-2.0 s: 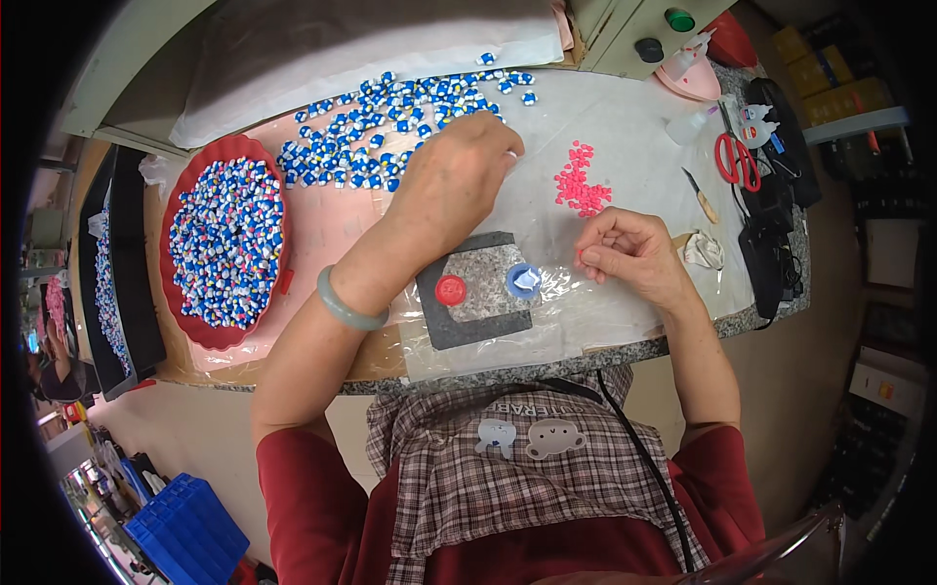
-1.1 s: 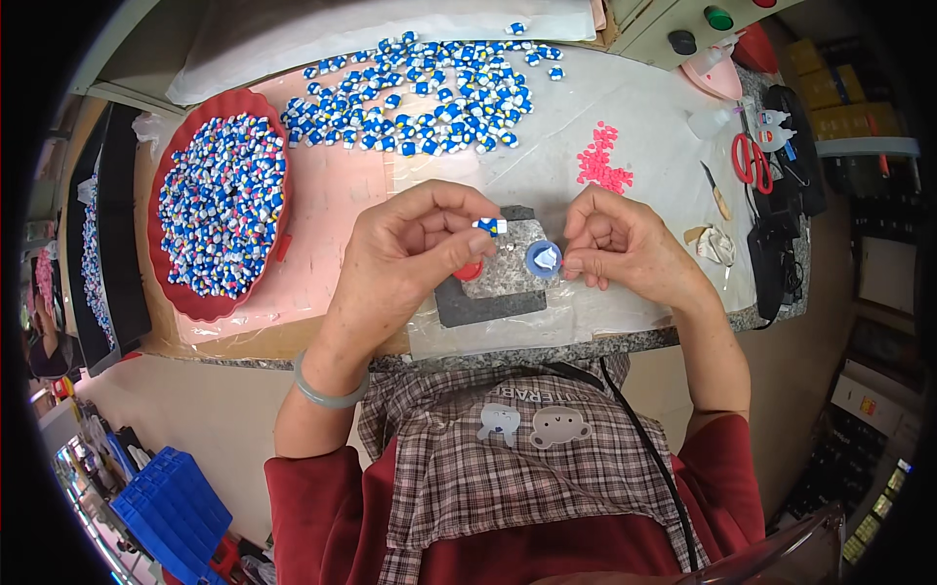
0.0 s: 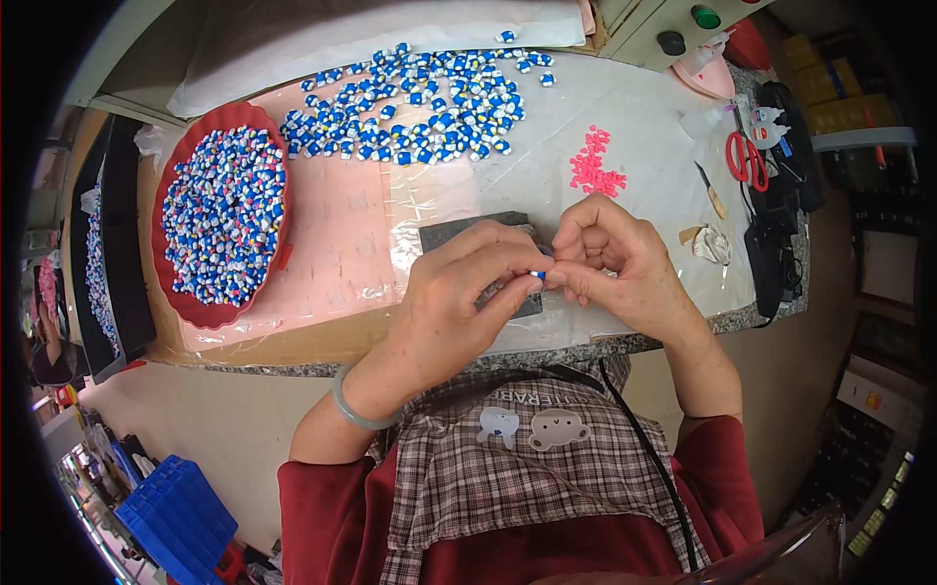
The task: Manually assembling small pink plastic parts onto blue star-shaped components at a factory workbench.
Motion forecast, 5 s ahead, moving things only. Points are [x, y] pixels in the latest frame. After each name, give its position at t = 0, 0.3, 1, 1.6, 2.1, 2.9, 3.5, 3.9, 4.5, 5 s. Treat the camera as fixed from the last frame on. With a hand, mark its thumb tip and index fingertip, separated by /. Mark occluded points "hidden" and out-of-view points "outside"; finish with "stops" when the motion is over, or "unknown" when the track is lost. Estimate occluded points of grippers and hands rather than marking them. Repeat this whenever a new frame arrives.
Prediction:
blue and white toy component: hidden hidden hidden hidden [489, 152] [482, 219] [475, 219] [484, 229] [499, 243] [531, 261]
small pink plastic part: hidden hidden hidden [596, 232] [596, 233] [584, 247] [558, 273] [558, 272] [559, 270] [548, 265]
left hand: [529, 281]/[542, 263] [509, 277]/[520, 260] [368, 182]/[381, 153] [487, 161]/[500, 155] [487, 168]/[495, 147] [483, 238]/[496, 214] [481, 232]/[491, 197] [480, 245]/[495, 213] [492, 257]/[504, 229] [521, 272]/[526, 247]
right hand: [549, 275]/[561, 244] [545, 267]/[558, 244] [615, 215]/[612, 206] [620, 230]/[610, 224] [613, 234]/[613, 225] [593, 245]/[598, 236] [563, 270]/[570, 243] [563, 267]/[569, 239] [566, 265]/[569, 240] [554, 266]/[568, 227]

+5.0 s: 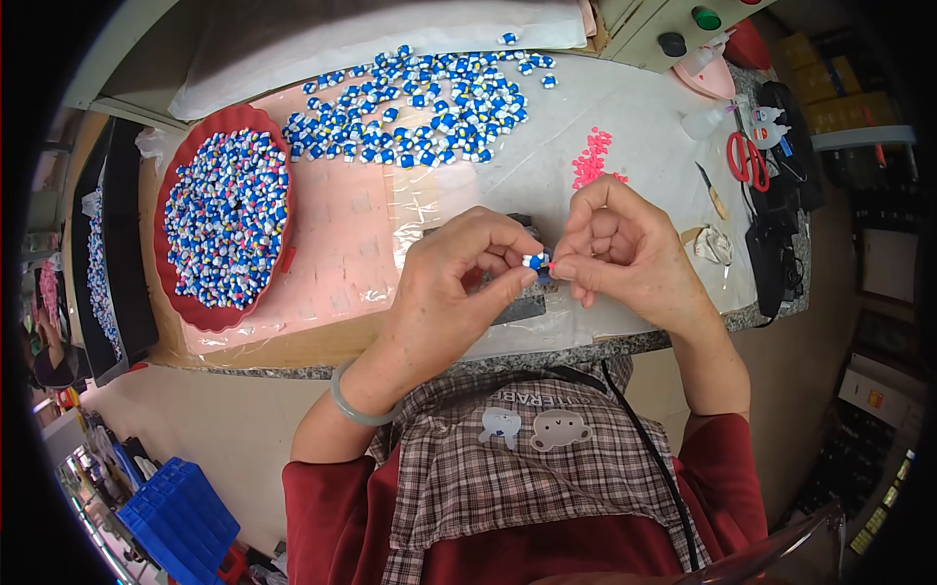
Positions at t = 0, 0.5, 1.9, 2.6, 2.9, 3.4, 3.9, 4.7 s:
blue and white toy component: hidden hidden hidden [458, 168] [450, 213] [486, 234] [494, 240] [503, 252]
small pink plastic part: hidden hidden [596, 225] [592, 232] [590, 235] [587, 240] [562, 269] [563, 268]
left hand: [525, 273]/[531, 248] [532, 276]/[536, 257] [480, 174]/[485, 173] [455, 176]/[464, 159] [452, 224]/[457, 202] [476, 246]/[493, 220] [486, 253]/[497, 224] [499, 265]/[515, 232]
right hand: [559, 267]/[572, 228] [554, 264]/[569, 229] [616, 231]/[617, 220] [605, 233]/[607, 226] [607, 235]/[607, 226] [598, 240]/[598, 235] [567, 263]/[572, 247] [564, 267]/[572, 248]

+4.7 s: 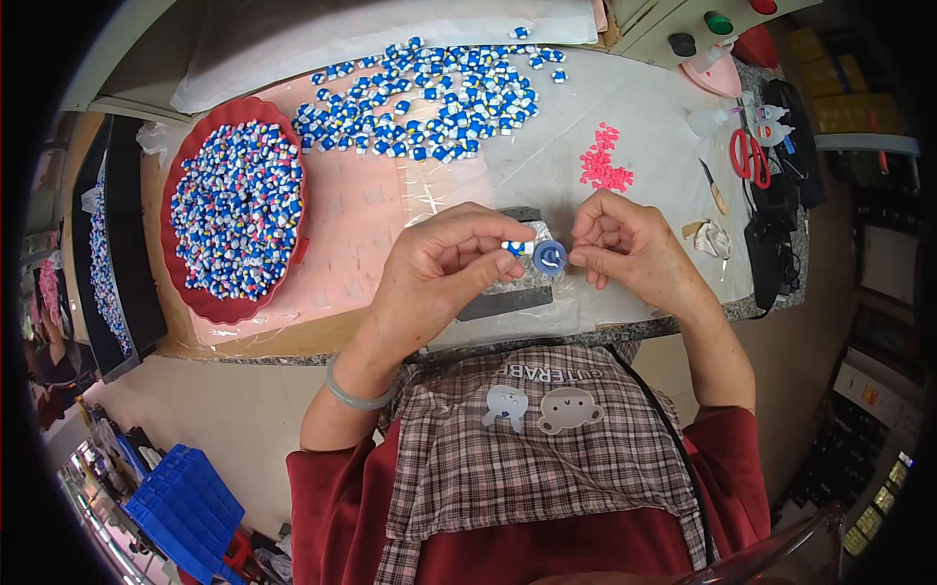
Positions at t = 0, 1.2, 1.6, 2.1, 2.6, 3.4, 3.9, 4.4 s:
small pink plastic part: [570, 260] [538, 252] hidden hidden hidden hidden hidden hidden
small pink plastic part: hidden hidden hidden [603, 210] hidden hidden hidden [589, 250]
left hand: [512, 260]/[527, 228] [520, 268]/[530, 245] [222, 211]/[218, 190] [450, 152]/[459, 131] [448, 162]/[460, 141] [474, 168]/[477, 165] [454, 164]/[467, 151] [460, 193]/[462, 172]
right hand: [571, 259]/[579, 241] [545, 259]/[556, 235] [629, 196]/[631, 189] [614, 214]/[616, 203] [616, 221]/[620, 213] [615, 228]/[618, 219] [615, 239]/[616, 232] [595, 252]/[602, 245]

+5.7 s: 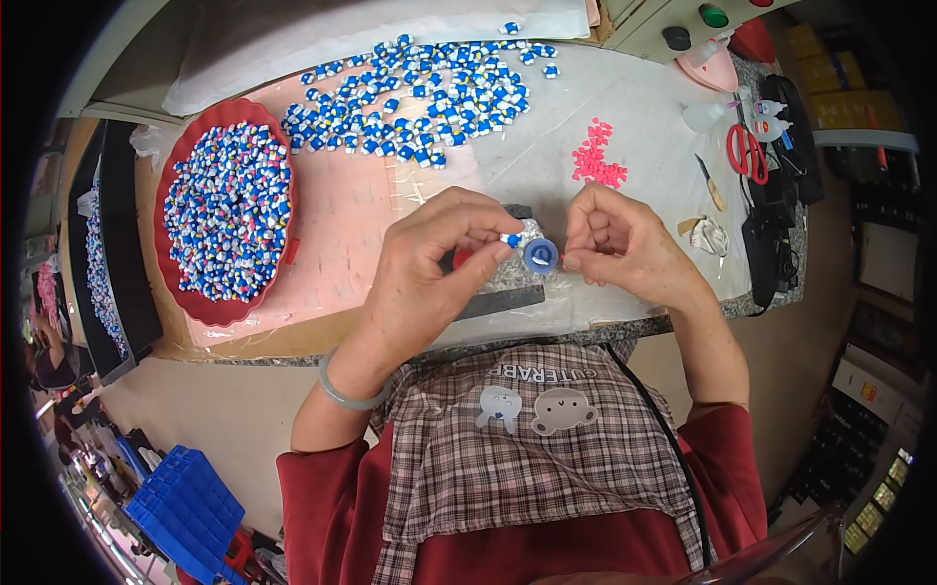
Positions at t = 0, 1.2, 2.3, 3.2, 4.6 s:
blue and white toy component: [511, 240] [523, 260] hidden hidden hidden
blue and white toy component: hidden hidden hidden [455, 173] [513, 230]
small pink plastic part: [561, 265] [532, 259] hidden hidden hidden
small pink plastic part: hidden hidden [593, 208] [579, 231] [564, 266]
left hand: [501, 251]/[514, 227] [513, 266]/[524, 253] [430, 178]/[441, 160] [451, 183]/[457, 168] [503, 245]/[515, 220]
right hand: [566, 262]/[576, 235] [536, 265]/[546, 239] [607, 212]/[608, 201] [583, 234]/[588, 224] [569, 261]/[584, 237]

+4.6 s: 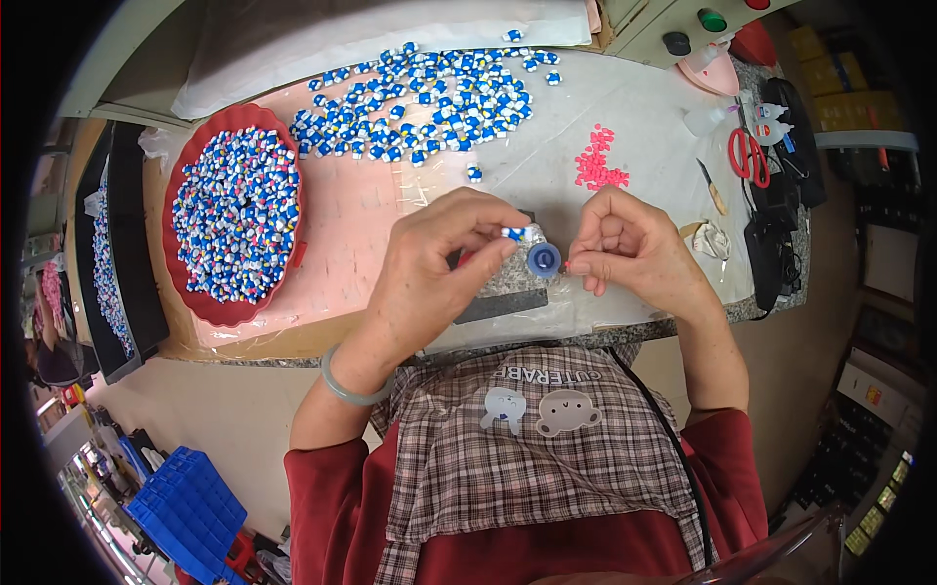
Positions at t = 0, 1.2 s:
small pink plastic part: [567, 269] [518, 253]
left hand: [506, 248]/[518, 224] [500, 267]/[501, 242]
right hand: [572, 265]/[586, 240] [562, 241]/[573, 226]

